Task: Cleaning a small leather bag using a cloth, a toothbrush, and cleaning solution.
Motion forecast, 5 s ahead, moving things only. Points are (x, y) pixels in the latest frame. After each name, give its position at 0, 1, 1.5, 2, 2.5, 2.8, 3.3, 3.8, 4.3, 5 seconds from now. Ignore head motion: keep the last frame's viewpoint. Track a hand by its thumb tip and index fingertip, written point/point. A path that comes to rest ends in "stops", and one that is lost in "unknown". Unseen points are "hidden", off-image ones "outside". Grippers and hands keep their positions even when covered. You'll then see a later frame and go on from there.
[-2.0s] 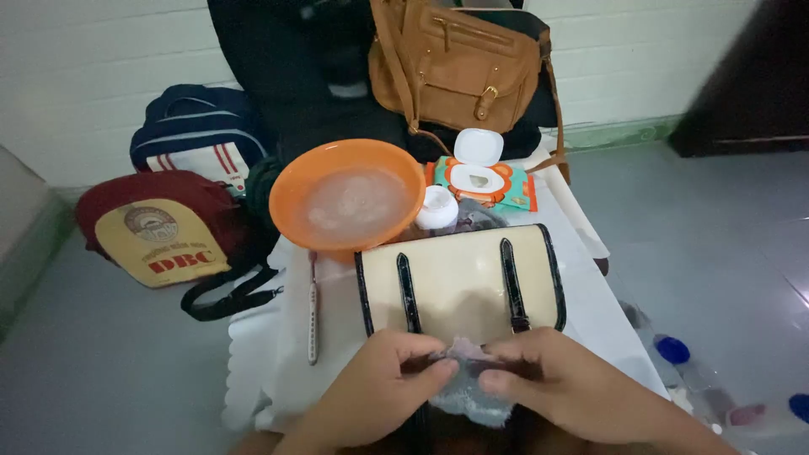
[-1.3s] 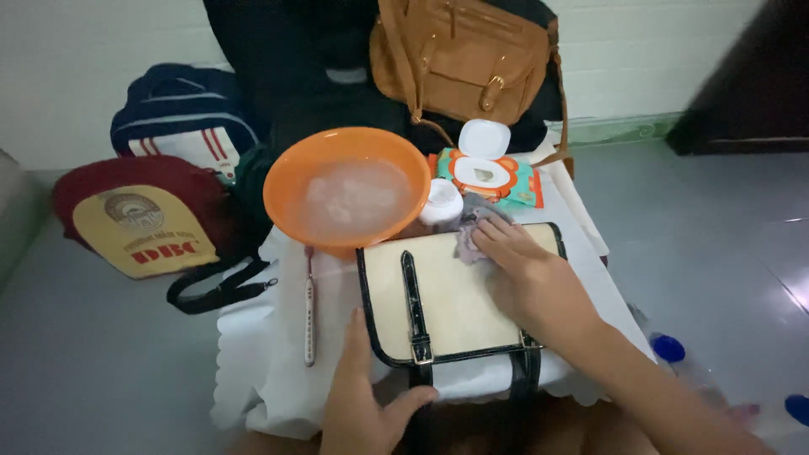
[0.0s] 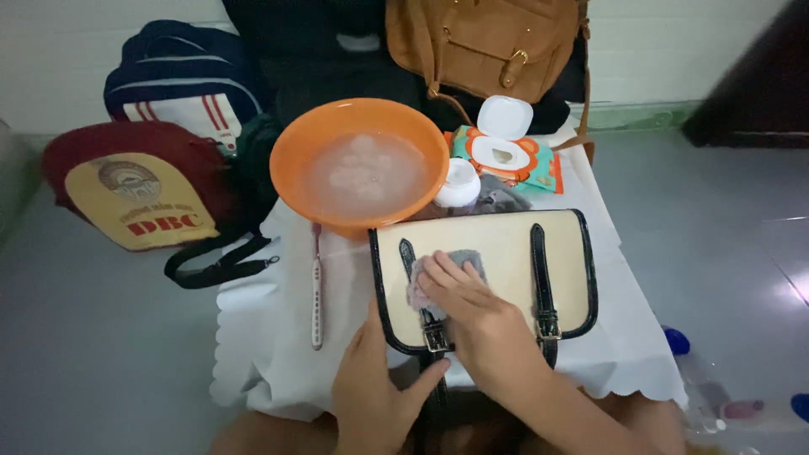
small grey cleaning cloth: (442, 278) (434, 324) (427, 269) (538, 358) (546, 332) (450, 277) (436, 336) (442, 366) (486, 450) (451, 285)
left hand: (442, 368)/(385, 295) (433, 369)/(382, 297) (437, 366)/(384, 298) (434, 342)/(413, 324) (447, 337)/(434, 325) (446, 345)/(440, 332) (428, 348)/(405, 362) (435, 343)/(408, 352) (439, 341)/(409, 319) (445, 340)/(440, 328)
right hand: (453, 328)/(418, 280) (454, 362)/(416, 334) (449, 310)/(407, 274) (559, 360)/(560, 343) (572, 331)/(556, 316) (468, 288)/(435, 270) (471, 357)/(421, 333) (500, 389)/(441, 363) outside/(472, 428) (478, 299)/(469, 300)

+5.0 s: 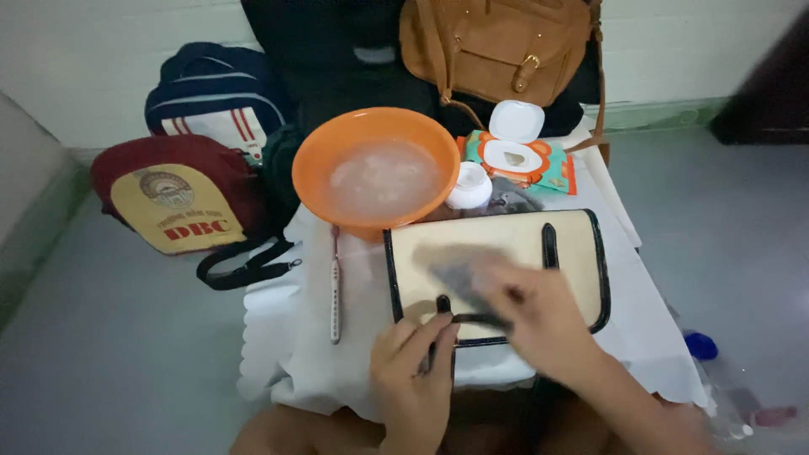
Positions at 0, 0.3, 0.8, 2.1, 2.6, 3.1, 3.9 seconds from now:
small grey cleaning cloth: (463, 282) (468, 380) (491, 307) (411, 340) (417, 241) (435, 292) (475, 216)
left hand: (456, 335)/(452, 323) (447, 342)/(444, 323) (445, 337)/(445, 322) (455, 372)/(388, 296) (441, 363)/(410, 293) (435, 354)/(416, 302) (436, 356)/(421, 310)
right hand: (489, 296)/(480, 296) (525, 397)/(469, 368) (535, 332)/(497, 302) (448, 361)/(419, 326) (426, 289)/(402, 245) (467, 302)/(440, 276) (478, 252)/(470, 229)

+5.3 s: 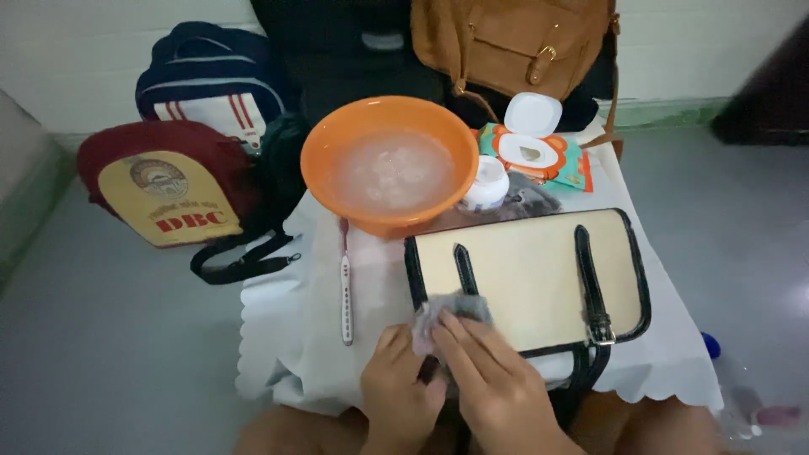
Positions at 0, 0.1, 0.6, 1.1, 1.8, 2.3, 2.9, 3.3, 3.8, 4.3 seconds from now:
small grey cleaning cloth: (447, 318) (445, 336) (442, 296) (467, 336) (463, 303) (494, 358) (515, 223) (465, 269) (516, 258) (487, 317)
left hand: (440, 369)/(444, 333) (443, 367)/(433, 316) (441, 368)/(434, 320) (444, 362)/(438, 322) (450, 362)/(438, 321) (444, 363)/(438, 322) (453, 358)/(440, 315) (456, 358)/(443, 317) (452, 361)/(441, 316) (449, 356)/(437, 317)
right hand: (454, 372)/(437, 328) (460, 379)/(442, 347) (456, 370)/(436, 296) (502, 340)/(496, 311) (488, 329)/(475, 291) (524, 352)/(506, 342) (518, 262)/(499, 221) (489, 309)/(456, 273) (539, 255)/(519, 235) (500, 324)/(476, 308)

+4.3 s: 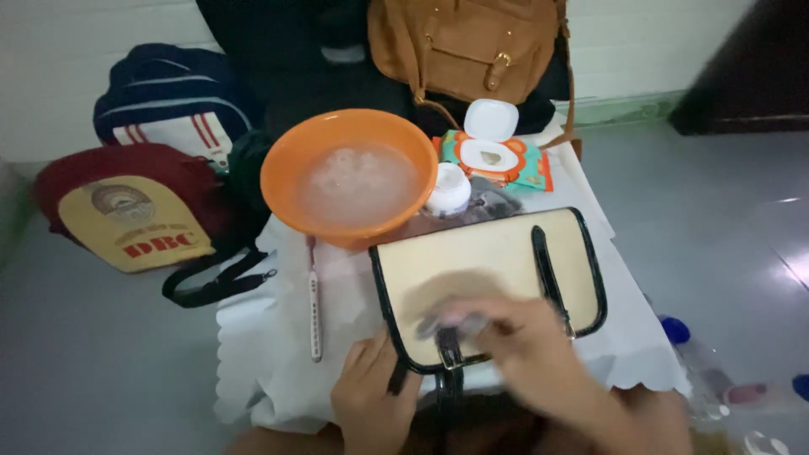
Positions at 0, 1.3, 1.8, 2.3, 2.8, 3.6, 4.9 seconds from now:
small grey cleaning cloth: (450, 325) (514, 351) (554, 308) (550, 213) (590, 337) (583, 363) (560, 304)
right hand: (463, 331)/(439, 317) (537, 392)/(516, 355) (571, 356)/(541, 316) (563, 236)/(560, 200) (607, 372)/(579, 337) (620, 409)/(576, 372) (611, 360)/(562, 289)

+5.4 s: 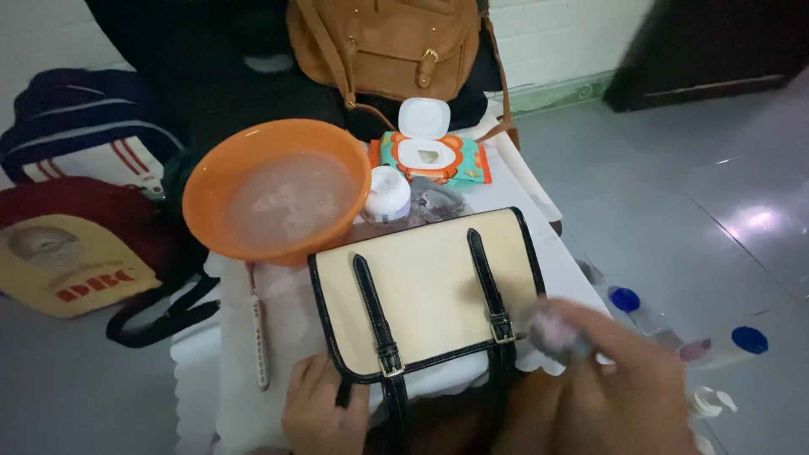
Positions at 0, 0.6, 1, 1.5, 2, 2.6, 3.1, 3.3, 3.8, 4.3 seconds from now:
small grey cleaning cloth: (554, 335) (596, 337) (599, 331) (461, 246) (489, 301) (489, 316) (497, 350) (502, 360) (505, 367) (526, 375)
left hand: (365, 376)/(347, 342) (509, 291)/(486, 311) (497, 297)/(485, 298) (507, 367)/(508, 333) (485, 354)/(476, 336) (477, 354)/(466, 347) (500, 347)/(505, 306) (503, 348)/(508, 314) (501, 346)/(510, 310) (499, 339)/(506, 316)
right hand: (572, 358)/(543, 306) (613, 349)/(619, 321) (616, 337)/(622, 311) (484, 274)/(457, 235) (527, 328)/(488, 318) (539, 361)/(486, 323) (551, 384)/(496, 333) (559, 405)/(502, 358) (537, 400)/(501, 346) (546, 411)/(521, 372)

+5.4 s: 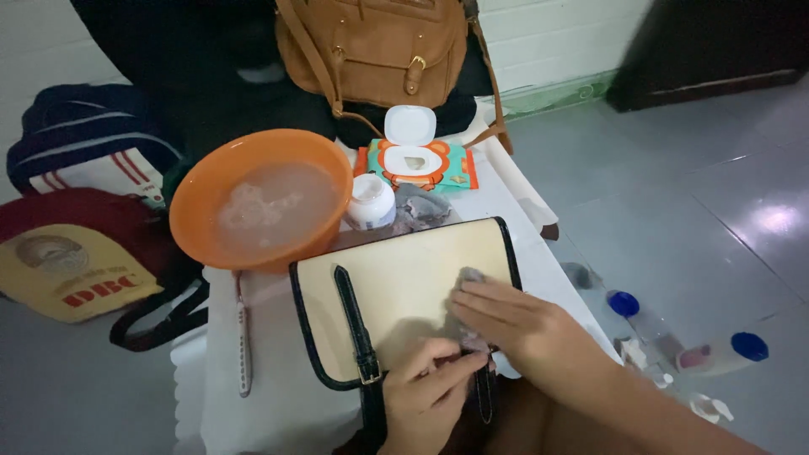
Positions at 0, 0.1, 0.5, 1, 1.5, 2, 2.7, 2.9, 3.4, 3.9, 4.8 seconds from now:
small grey cleaning cloth: (471, 310) (475, 312) (472, 307) (482, 272) (423, 261) (483, 288) (412, 299) (488, 294) (477, 293) (442, 345) (451, 366)
left hand: (472, 366)/(483, 356) (474, 367)/(483, 354) (473, 368)/(483, 353) (468, 308)/(441, 255) (419, 279)/(422, 252) (468, 315)/(470, 280) (412, 313)/(397, 282) (466, 318)/(481, 276) (451, 310)/(476, 264) (424, 347)/(449, 331) (445, 389)/(466, 354)
right hand: (488, 341)/(452, 305) (515, 343)/(462, 312) (493, 314)/(452, 310) (498, 281)/(491, 248) (460, 335)/(462, 310) (494, 335)/(494, 319) (497, 335)/(500, 323) (497, 337)/(502, 325) (499, 344)/(504, 329) (496, 340)/(500, 325) (492, 338)/(518, 286)

